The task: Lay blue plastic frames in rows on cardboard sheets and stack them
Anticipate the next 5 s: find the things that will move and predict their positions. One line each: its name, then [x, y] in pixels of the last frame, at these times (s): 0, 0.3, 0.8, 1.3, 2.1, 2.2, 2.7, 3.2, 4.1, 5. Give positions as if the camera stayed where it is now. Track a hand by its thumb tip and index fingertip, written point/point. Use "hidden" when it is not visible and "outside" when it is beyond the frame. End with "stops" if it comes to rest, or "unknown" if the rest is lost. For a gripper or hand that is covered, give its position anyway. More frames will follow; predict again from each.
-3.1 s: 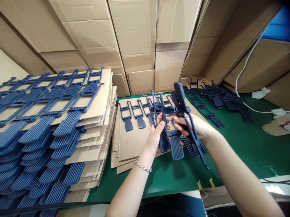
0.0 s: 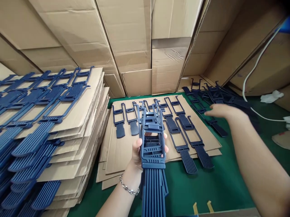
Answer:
bunch of blue plastic frames: [153, 151] [159, 146] [161, 142] [145, 137] [148, 173] [141, 170] [129, 172] [126, 157] [132, 155] [132, 161]
blue plastic frame: [212, 122] [215, 123] [190, 117] [183, 165] [173, 159] [174, 163] [170, 156] [166, 149] [166, 150] [165, 153]
left hand: [141, 138]/[158, 130] [150, 135]/[161, 130] [162, 139]/[166, 134] [133, 124]/[141, 121] [136, 157]/[157, 141] [130, 155]/[148, 137] [114, 156]/[133, 142] [123, 154]/[130, 143] [136, 161]/[140, 147] [125, 160]/[136, 150]
right hand: [204, 110]/[209, 112] [206, 120]/[213, 122] [191, 138]/[190, 118] [185, 164]/[177, 150] [168, 166]/[180, 146] [168, 171]/[180, 147] [173, 164]/[175, 147] [172, 159]/[172, 145] [165, 158]/[176, 139] [164, 159]/[171, 147]

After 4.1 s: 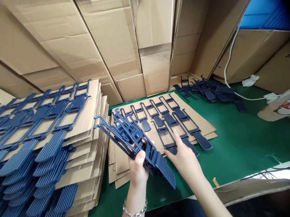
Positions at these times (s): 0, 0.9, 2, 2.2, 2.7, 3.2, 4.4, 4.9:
bunch of blue plastic frames: [138, 146] [139, 151] [137, 150] [139, 150] [143, 147] [139, 144] [126, 153] [128, 153]
blue plastic frame: hidden hidden hidden hidden hidden [164, 143] [157, 148] [155, 150]
left hand: [142, 150]/[144, 140] [133, 150]/[141, 142] [128, 146]/[135, 136] [131, 143]/[141, 136] [139, 142]/[147, 137] [149, 144]/[148, 141] [123, 154]/[128, 138] [125, 152]/[135, 140]
right hand: [168, 149]/[175, 130] [168, 150]/[172, 138] [166, 145]/[170, 134] [166, 145]/[169, 134] [168, 156]/[165, 144] [171, 159]/[167, 157] [163, 164]/[160, 157] [157, 168]/[156, 161]

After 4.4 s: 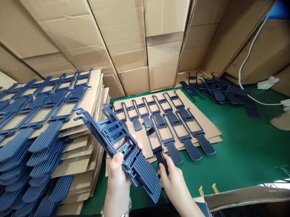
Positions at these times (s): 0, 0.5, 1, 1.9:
bunch of blue plastic frames: [123, 151] [125, 151] [127, 153] [129, 155]
left hand: [119, 152]/[126, 135] [121, 151]/[133, 137] [122, 148]/[134, 136] [125, 148]/[135, 142]
right hand: [161, 164]/[159, 156] [155, 167]/[154, 159] [160, 161]/[159, 158] [158, 164]/[157, 161]

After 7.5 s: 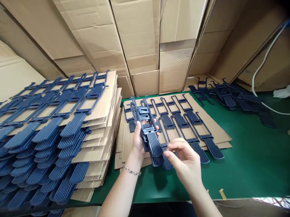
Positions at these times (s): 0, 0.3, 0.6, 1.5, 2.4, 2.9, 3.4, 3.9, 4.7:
bunch of blue plastic frames: [147, 128] [147, 129] [147, 128] [138, 132] [90, 138] [99, 135] [102, 133] [113, 128] [141, 123]
blue plastic frame: hidden hidden hidden [173, 137] [144, 149] [138, 154] [150, 152] [148, 149] [144, 157]
left hand: [139, 121]/[151, 119] [139, 121]/[153, 120] [143, 123]/[155, 121] [136, 121]/[146, 117] [98, 137]/[105, 127] [109, 138]/[115, 127] [113, 140]/[117, 120] [119, 130]/[126, 121] [140, 115]/[147, 115]
right hand: [166, 152]/[168, 149] [165, 151]/[167, 150] [158, 149]/[161, 135] [185, 154]/[178, 140] [151, 167]/[146, 153] [143, 179]/[141, 157] [155, 177]/[153, 156] [152, 171]/[152, 153] [144, 169]/[149, 162]

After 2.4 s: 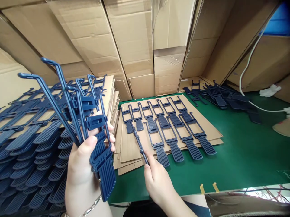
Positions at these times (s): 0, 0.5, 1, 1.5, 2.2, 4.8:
bunch of blue plastic frames: [91, 136] [98, 133] [101, 132] [111, 127] [138, 123] hidden
blue plastic frame: [141, 149] [136, 154] [147, 151] [145, 149] [142, 156] [143, 146]
left hand: [97, 134]/[103, 127] [107, 135]/[113, 127] [111, 137]/[114, 120] [117, 128]/[123, 121] [137, 116]/[143, 115] unknown
right hand: [148, 165]/[144, 152] [140, 177]/[139, 156] [152, 174]/[150, 155] [149, 169]/[149, 152] [142, 168]/[146, 161] [128, 174]/[130, 155]

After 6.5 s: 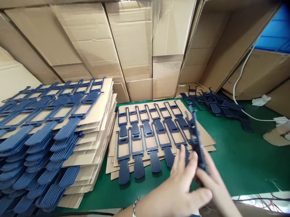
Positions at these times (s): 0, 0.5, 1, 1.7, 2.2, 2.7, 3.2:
bunch of blue plastic frames: [196, 142] [227, 130] [235, 129] stops
blue plastic frame: [165, 143] [165, 143] [165, 143] [177, 149] [179, 151] [180, 153] [180, 150]
blue plastic frame: [151, 146] [151, 146] [151, 146] [161, 151] [164, 156] [165, 158] [166, 152]
blue plastic frame: [137, 150] [137, 150] [137, 150] [147, 153] [149, 155] stops
blue plastic frame: [123, 154] [123, 154] [123, 154] [134, 154] [135, 158] stops
cardboard sheet: [161, 130] [161, 130] [161, 130] [177, 135] [179, 135] [179, 137] [180, 134]
left hand: [214, 198]/[194, 154] [123, 172]/[125, 163] [124, 155]/[116, 144] [131, 161]/[124, 145] [87, 192]/[87, 196] [124, 159]/[124, 158] [132, 156]/[134, 155]
right hand: [196, 161]/[198, 144] [230, 137]/[242, 133] [203, 131]/[207, 136] [218, 141]/[230, 148] [220, 143]/[225, 145] [213, 133]/[214, 137] [214, 132]/[213, 129]

